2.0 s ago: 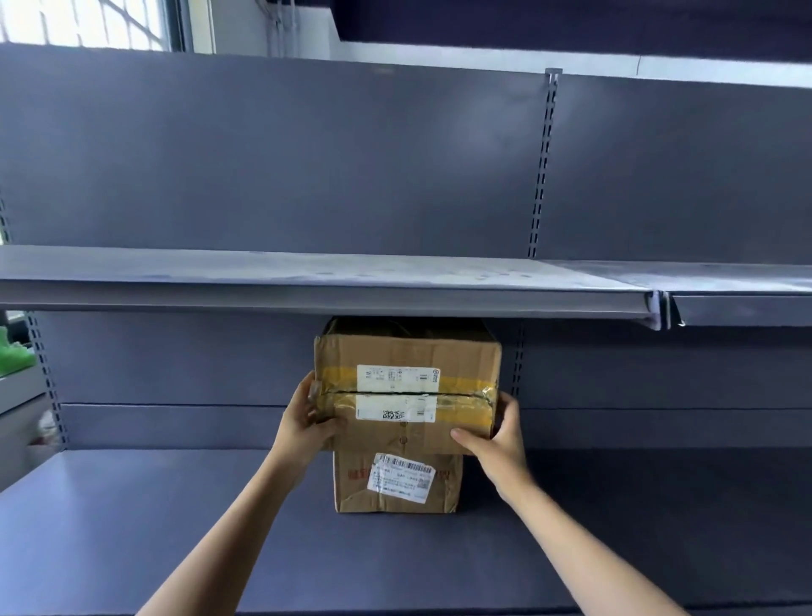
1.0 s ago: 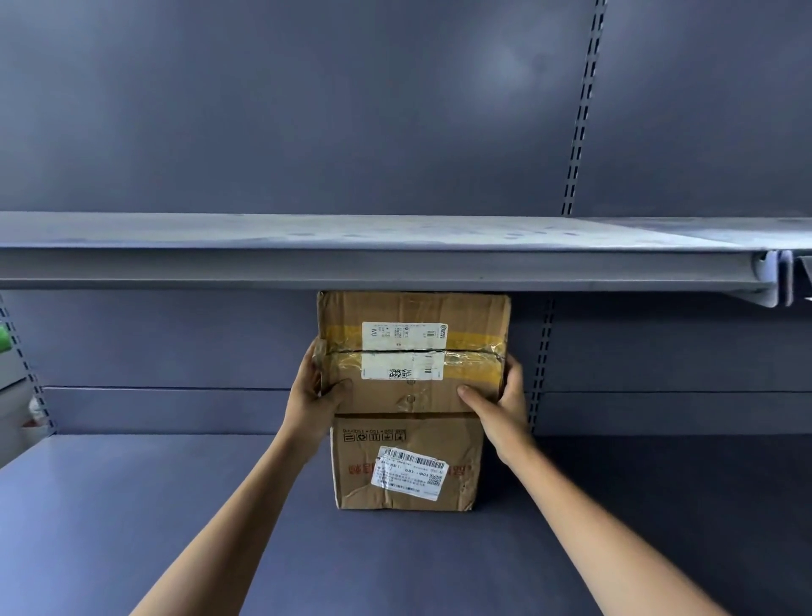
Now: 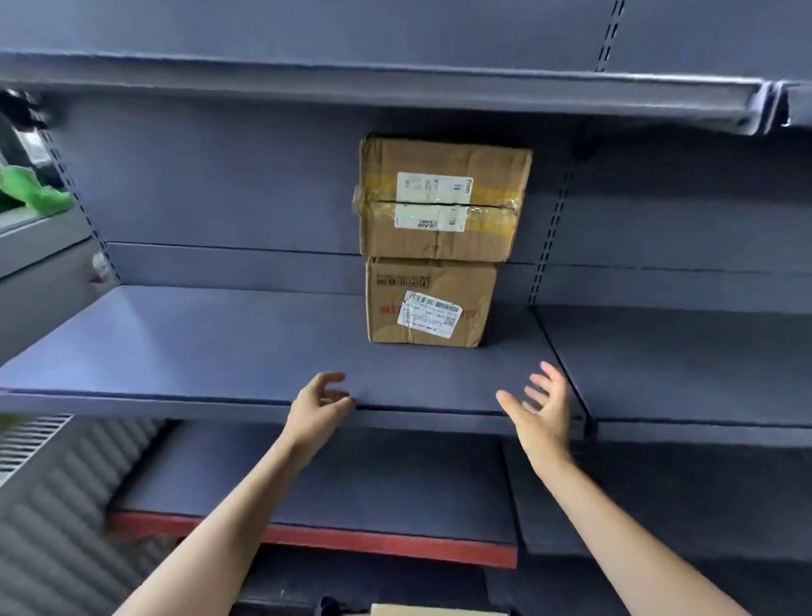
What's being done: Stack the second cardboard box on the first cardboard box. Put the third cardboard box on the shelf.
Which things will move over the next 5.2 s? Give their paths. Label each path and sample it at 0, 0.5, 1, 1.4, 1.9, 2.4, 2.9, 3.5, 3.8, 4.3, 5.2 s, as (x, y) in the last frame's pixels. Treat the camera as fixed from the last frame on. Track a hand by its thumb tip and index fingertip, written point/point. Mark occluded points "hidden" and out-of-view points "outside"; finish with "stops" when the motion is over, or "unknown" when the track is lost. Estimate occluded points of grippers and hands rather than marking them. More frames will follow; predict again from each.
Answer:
large PICO cardboard box: (438, 611) (438, 611) (438, 611) (438, 611) outside outside outside outside (538, 540) (622, 448) (810, 377)
left hand: (351, 402)/(348, 379) (347, 556)/(349, 532) outside outside outside outside outside outside/(356, 608) outside/(352, 569) (466, 567)/(440, 491) (769, 531)/(767, 438)
right hand: (496, 395)/(532, 363) (508, 584)/(538, 540) outside outside outside outside outside outside/(704, 595) outside/(742, 604) outside outside

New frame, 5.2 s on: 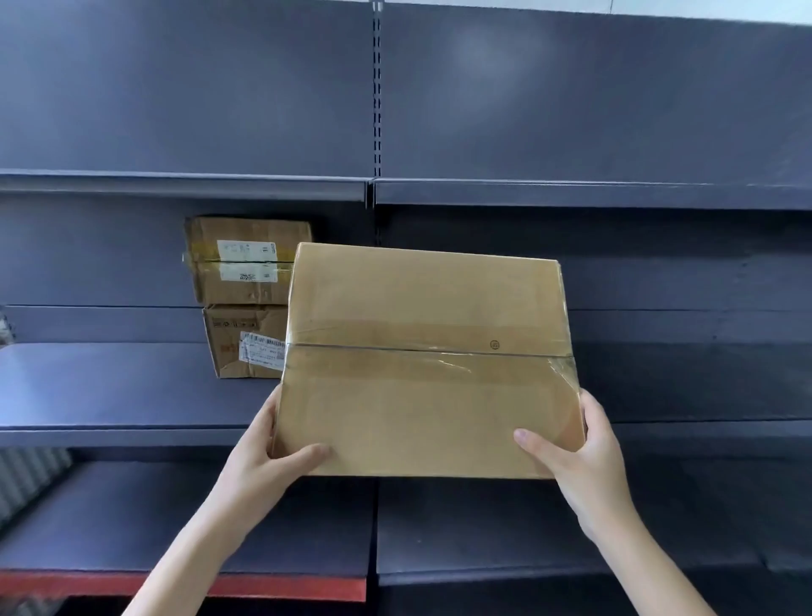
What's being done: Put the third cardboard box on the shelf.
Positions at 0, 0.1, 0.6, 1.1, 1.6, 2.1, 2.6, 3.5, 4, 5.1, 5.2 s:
large PICO cardboard box: (429, 361) (429, 355) (428, 350) (422, 371) (419, 375) (421, 371) (424, 369) (437, 368) (466, 366) (449, 364) (449, 364)
left hand: (326, 447)/(309, 381) (326, 444)/(308, 379) (344, 419)/(323, 368) (350, 398)/(341, 366) (353, 355)/(342, 354) (357, 348)/(347, 354) (360, 348)/(347, 354) (370, 366)/(344, 349) (379, 368)/(359, 326) (397, 388)/(395, 341) (394, 388)/(394, 343)
right hand: (510, 433)/(548, 381) (510, 431)/(551, 378) (504, 406)/(543, 366) (486, 390)/(511, 371) (469, 353)/(492, 352) (470, 343)/(496, 342) (432, 368)/(457, 329) (413, 398)/(404, 357) (510, 390)/(498, 348) (521, 415)/(522, 348) (508, 427)/(525, 358)

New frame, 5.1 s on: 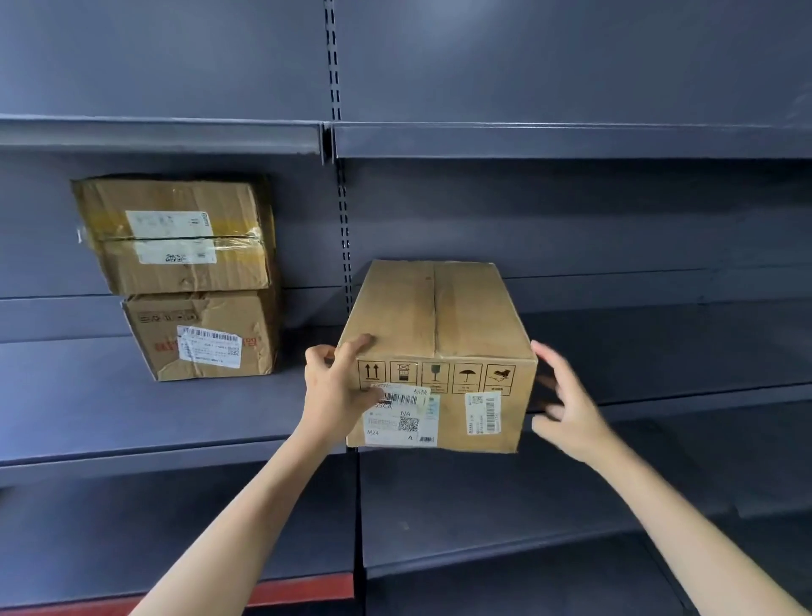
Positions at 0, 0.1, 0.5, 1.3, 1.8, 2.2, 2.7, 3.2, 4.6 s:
large PICO cardboard box: (436, 356) (437, 356) (436, 358) (426, 354) (423, 338) (434, 347) (452, 331) (450, 334) (435, 343)
left hand: (378, 392)/(371, 335) (374, 392)/(370, 337) (360, 420)/(336, 360) (335, 398)/(302, 313) (329, 381)/(290, 291) (351, 392)/(306, 310) (377, 383)/(356, 311) (386, 405)/(367, 341) outside/(207, 561)
right hand: (526, 416)/(529, 341) (511, 430)/(534, 353) (489, 434)/(526, 365) (494, 389)/(535, 316) (492, 377)/(533, 307) (497, 383)/(535, 318) (502, 375)/(536, 321) (499, 399)/(535, 348) (395, 590)/(428, 536)

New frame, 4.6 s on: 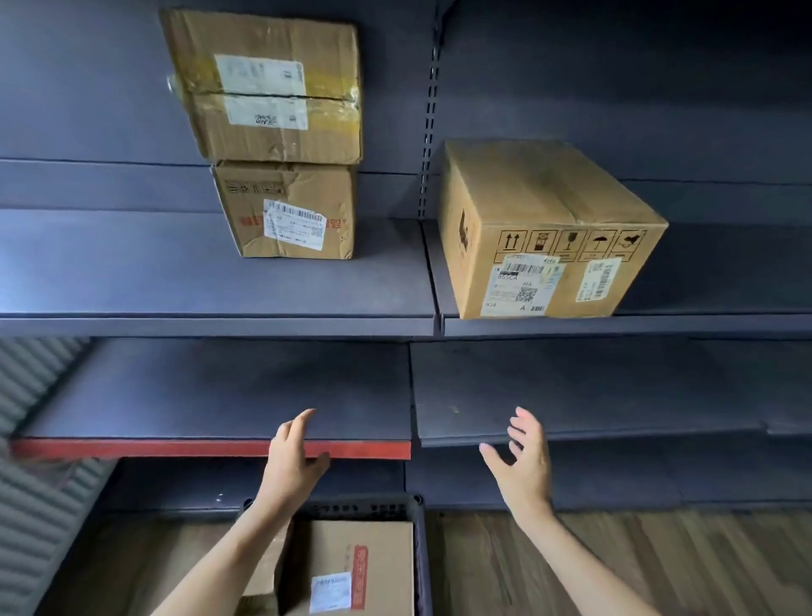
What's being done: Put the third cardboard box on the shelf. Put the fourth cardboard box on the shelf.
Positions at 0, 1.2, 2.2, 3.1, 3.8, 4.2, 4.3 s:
small crumpled taped box with blue sticker: (266, 568) (266, 568) (271, 548) (293, 526) (217, 314) (7, 118) outside
left hand: (322, 460)/(311, 413) (243, 605)/(232, 563) (278, 577)/(263, 558) (270, 539)/(277, 524) (156, 393)/(173, 333) outside outside
right hand: (482, 450)/(512, 412) (365, 597)/(383, 555) (349, 606)/(363, 577) (346, 563)/(360, 527) (276, 401)/(269, 355) (111, 308)/(91, 201) (99, 281)/(85, 161)

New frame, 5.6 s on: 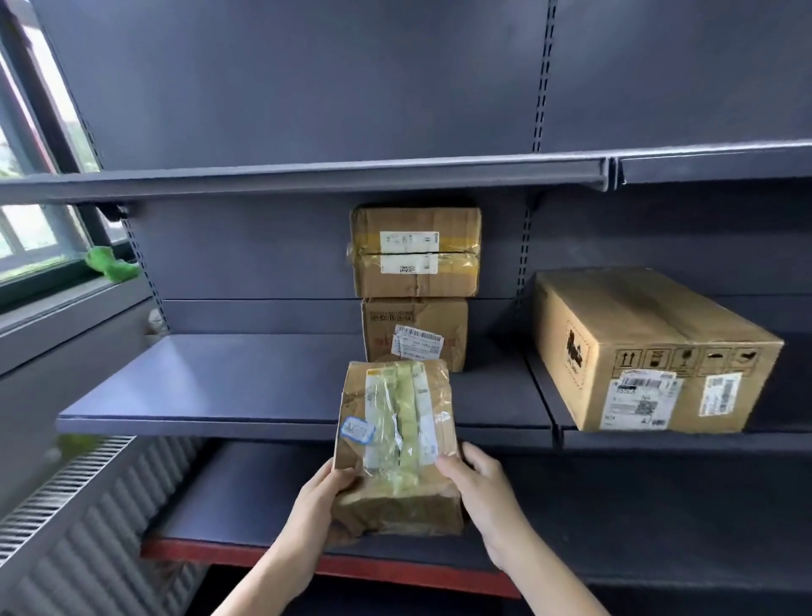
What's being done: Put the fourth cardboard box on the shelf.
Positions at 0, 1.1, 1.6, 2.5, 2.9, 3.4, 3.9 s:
small crumpled taped box with blue sticker: (397, 442) (277, 390) (282, 361) (253, 375) (292, 362) (311, 343) (319, 329)
left hand: (354, 474)/(373, 463) (228, 410)/(237, 393) (243, 386)/(246, 392) (180, 399)/(199, 364) (240, 380)/(249, 355) (267, 357)/(272, 331) (277, 343)/(285, 320)
right hand: (434, 455)/(424, 443) (285, 404)/(277, 395) (272, 390)/(286, 376) (274, 390)/(281, 361) (306, 373)/(319, 352) (325, 353)/(337, 342) (331, 339)/(340, 326)

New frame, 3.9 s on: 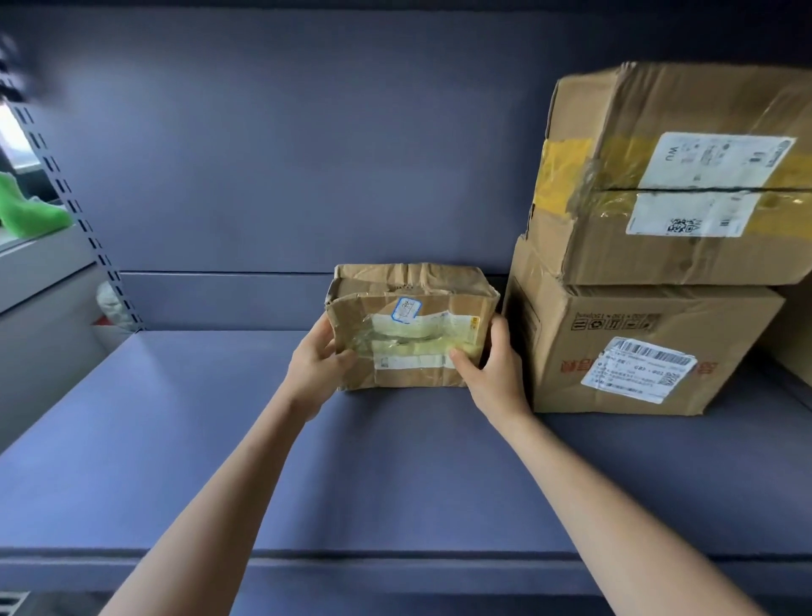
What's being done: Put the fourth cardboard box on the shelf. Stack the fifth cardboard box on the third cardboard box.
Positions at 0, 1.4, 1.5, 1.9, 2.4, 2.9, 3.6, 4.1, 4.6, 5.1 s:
small crumpled taped box with blue sticker: (411, 326) (390, 317) (390, 317) (390, 317) (390, 317) hidden hidden hidden hidden hidden
left hand: (352, 358)/(362, 314) (483, 573)/(425, 467) outside/(486, 525) outside outside outside outside outside outside outside
right hand: (452, 351)/(467, 326) (716, 554)/(719, 476) outside/(811, 535) outside outside outside outside outside outside outside

